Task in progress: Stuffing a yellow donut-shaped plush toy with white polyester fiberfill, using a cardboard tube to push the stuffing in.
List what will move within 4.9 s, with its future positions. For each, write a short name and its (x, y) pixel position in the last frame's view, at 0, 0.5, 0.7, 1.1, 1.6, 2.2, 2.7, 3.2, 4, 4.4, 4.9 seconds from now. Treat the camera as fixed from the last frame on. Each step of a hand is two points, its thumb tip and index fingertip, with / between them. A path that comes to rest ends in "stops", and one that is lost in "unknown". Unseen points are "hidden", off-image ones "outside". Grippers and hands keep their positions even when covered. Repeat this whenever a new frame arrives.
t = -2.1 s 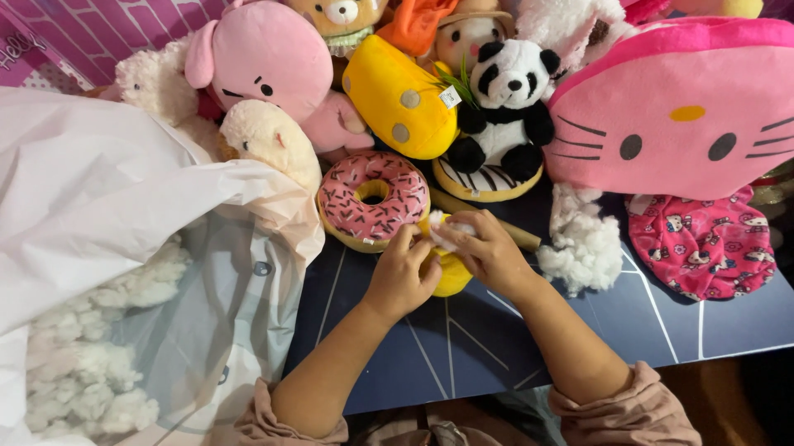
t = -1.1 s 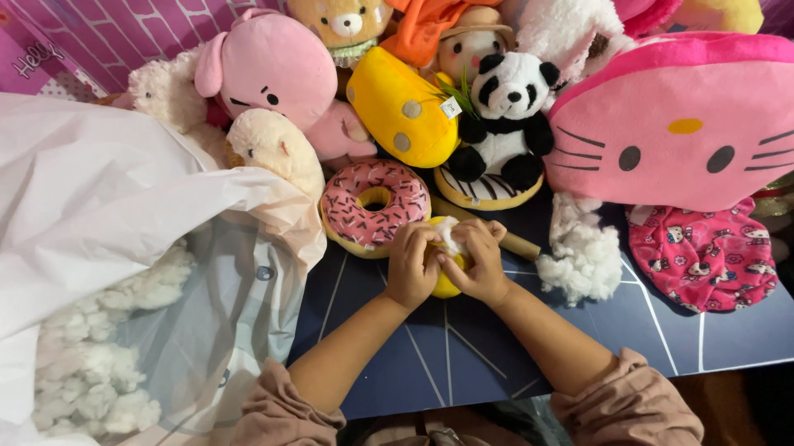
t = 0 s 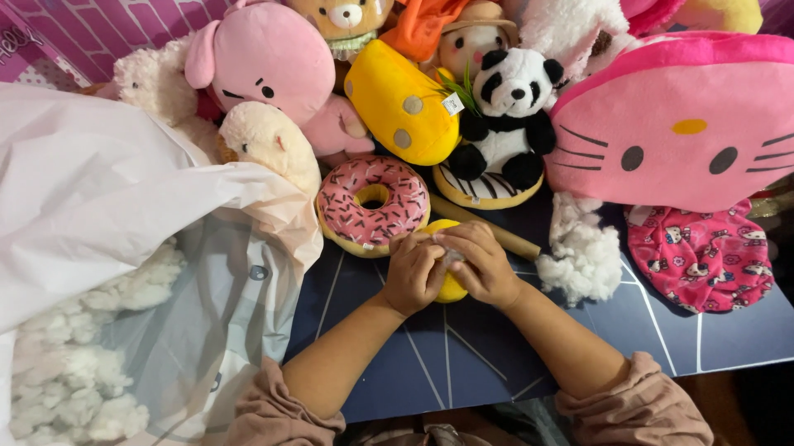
small round yellow plush toy: (445, 263) (450, 265) (454, 263) (451, 264) (452, 259) (450, 265) (448, 263) (449, 268) (453, 246) stops
right hand: (448, 266)/(437, 237) (460, 251)/(455, 245) (466, 253)/(458, 247) (446, 273)/(452, 257) (448, 267)/(469, 232) (442, 284)/(465, 273) (447, 292)/(456, 266) (454, 276)/(456, 277) (450, 293)/(451, 259) (447, 292)/(453, 267) (444, 276)/(469, 276)

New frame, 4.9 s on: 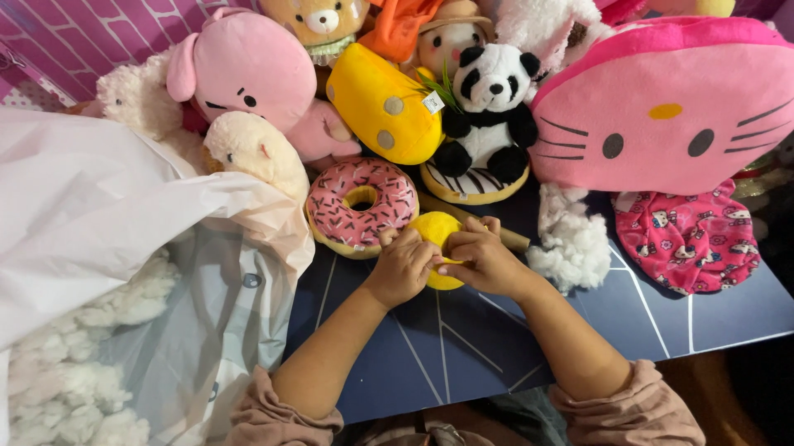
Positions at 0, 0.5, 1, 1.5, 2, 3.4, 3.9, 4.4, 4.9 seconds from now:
small round yellow plush toy: (440, 249) (440, 245) (443, 240) (454, 239) (446, 248) (441, 243) (449, 253) (443, 253) (441, 258)
left hand: (445, 255)/(434, 260) (441, 266)/(435, 237) (453, 278)/(412, 206) (436, 268)/(415, 198) (446, 285)/(442, 224) (430, 247)/(421, 207) (442, 263)/(441, 238) (440, 253)/(433, 253) (441, 258)/(432, 258)
right hand: (434, 275)/(460, 273) (448, 262)/(457, 247) (482, 220)/(469, 196) (463, 285)/(471, 194) (450, 288)/(445, 218) (458, 274)/(456, 199) (466, 279)/(454, 214) (447, 272)/(435, 241) (432, 288)/(446, 278)

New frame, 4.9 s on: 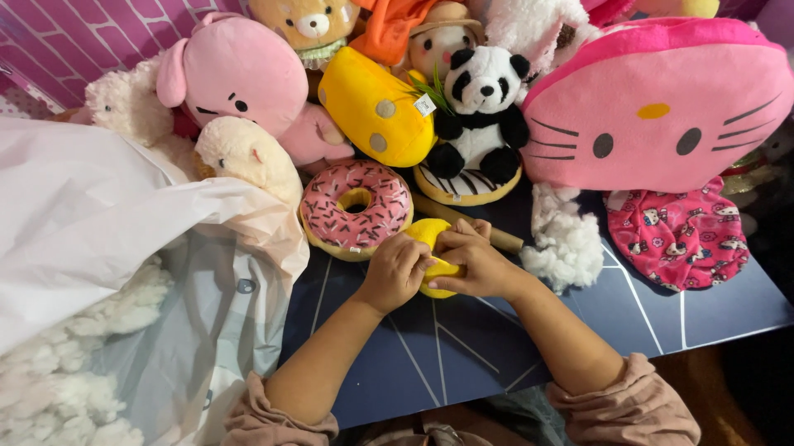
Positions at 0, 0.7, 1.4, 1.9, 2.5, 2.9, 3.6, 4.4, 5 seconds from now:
tuft of white fiberfill: hidden hidden hidden (559, 180) (547, 181) (445, 242) (430, 238) hidden hidden
left hand: (436, 258)/(427, 258) (444, 265)/(437, 261) (429, 250)/(428, 245) (430, 249)/(430, 242) (432, 250)/(432, 246) (440, 256)/(438, 255) (436, 254)/(431, 254) (428, 244)/(423, 247) (429, 244)/(426, 246)
right hand: (428, 288)/(442, 278) (446, 266)/(454, 262) (519, 211)/(558, 184) (551, 180)/(553, 167) (544, 184)/(558, 178) (448, 240)/(445, 235) (438, 260)/(436, 252) (426, 274)/(434, 236) (433, 280)/(441, 253)

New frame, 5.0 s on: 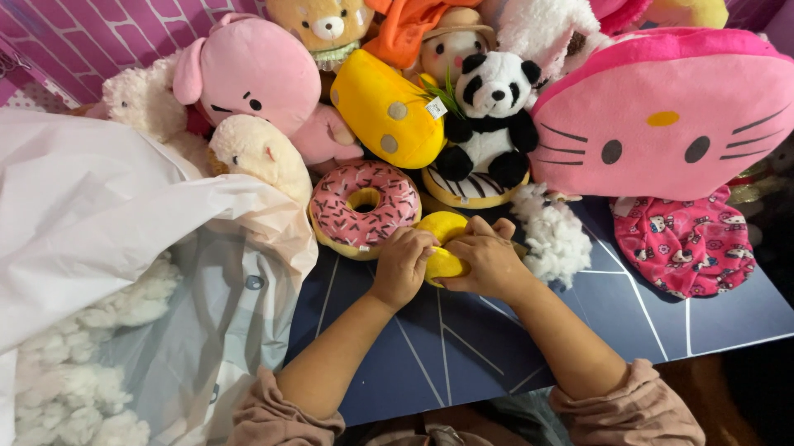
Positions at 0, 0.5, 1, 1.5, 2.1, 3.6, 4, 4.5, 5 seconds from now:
left hand: (435, 246)/(432, 248) (461, 275)/(435, 213) (458, 268)/(436, 214) (461, 280)/(444, 218) (451, 288)/(444, 224) (457, 297)/(438, 237) (458, 286)/(442, 229) (462, 294)/(445, 227) (447, 271)/(449, 243)
right hand: (438, 282)/(446, 256) (442, 274)/(449, 240) (444, 285)/(440, 242) (446, 278)/(453, 264) (453, 286)/(458, 273) (444, 301)/(456, 262) (440, 280)/(454, 264) (527, 205)/(542, 189) (540, 201)/(544, 194)

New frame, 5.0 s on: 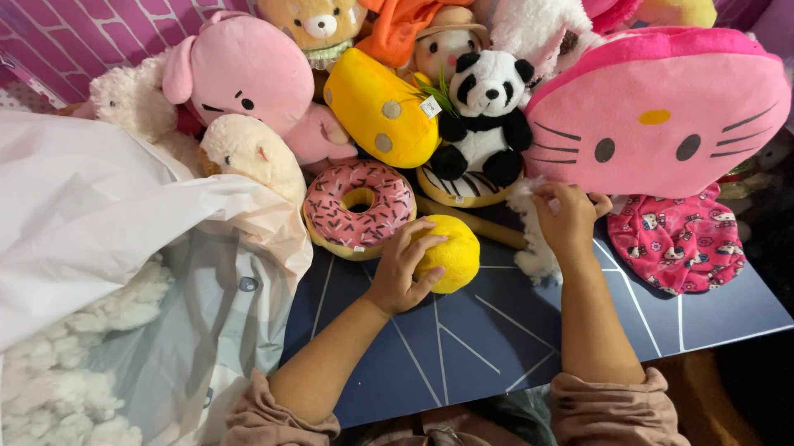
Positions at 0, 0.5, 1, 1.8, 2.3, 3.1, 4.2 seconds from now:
clump of white fiberfill: (535, 238) (529, 244) (523, 224) (516, 243) (519, 255) (541, 252) (515, 210)
left hand: (442, 268)/(444, 239) (429, 254)/(440, 233) (434, 253)/(430, 241) stops
right hand: (534, 198)/(538, 191) (488, 241)/(495, 196) (513, 201)/(526, 175) (448, 251)/(442, 232) (466, 253)/(450, 240) (539, 234)/(536, 204) (500, 212)/(530, 169)

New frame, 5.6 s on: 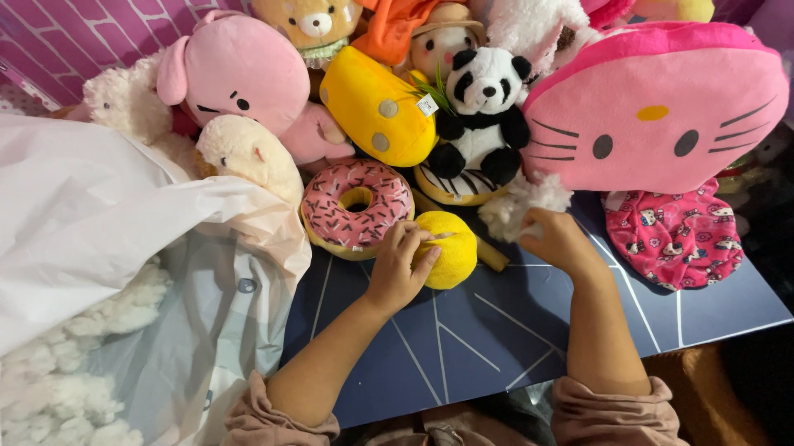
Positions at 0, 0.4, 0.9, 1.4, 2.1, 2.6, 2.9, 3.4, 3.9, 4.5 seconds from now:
tuft of white fiberfill: hidden (528, 207) (459, 230) (436, 238) (436, 237) hidden hidden hidden hidden hidden
left hand: (438, 247)/(430, 242) (440, 250)/(434, 245) (444, 253)/(440, 254) (442, 253)/(437, 254) (434, 248)/(429, 248) (440, 263)/(437, 246) (438, 262)/(433, 247) (447, 267)/(431, 254) (453, 299)/(442, 251) (449, 271)/(428, 264)
right hand: (521, 242)/(524, 226) (508, 208)/(509, 192) (444, 239)/(461, 217) (445, 248)/(443, 243) (435, 288)/(440, 251) (435, 281)/(451, 262) (426, 281)/(440, 246) (438, 280)/(455, 261) (438, 292)/(448, 265) (438, 296)/(452, 265)

